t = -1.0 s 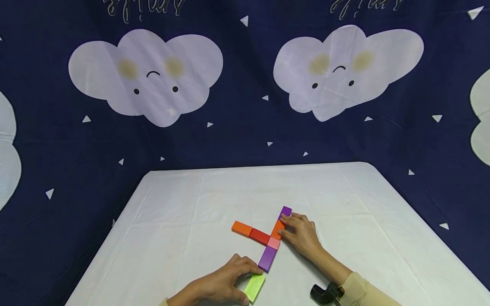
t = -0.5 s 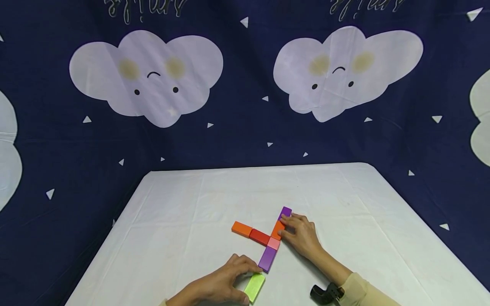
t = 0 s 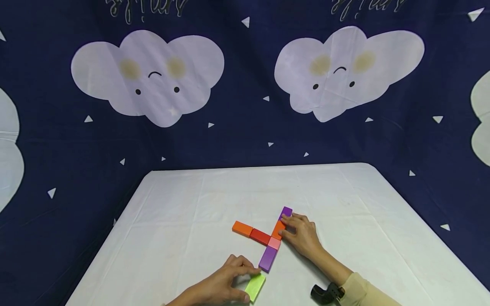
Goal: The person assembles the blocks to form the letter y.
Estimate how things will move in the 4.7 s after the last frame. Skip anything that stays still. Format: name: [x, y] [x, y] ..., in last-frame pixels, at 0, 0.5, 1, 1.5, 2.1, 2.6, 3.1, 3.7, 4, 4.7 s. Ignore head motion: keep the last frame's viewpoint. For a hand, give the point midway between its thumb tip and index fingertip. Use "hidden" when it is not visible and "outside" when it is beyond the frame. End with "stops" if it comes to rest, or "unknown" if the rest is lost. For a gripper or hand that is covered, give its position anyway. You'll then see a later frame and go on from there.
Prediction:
left hand: [257, 286] [257, 287] [258, 284] [260, 283] [257, 274] [241, 233] [237, 224] stops

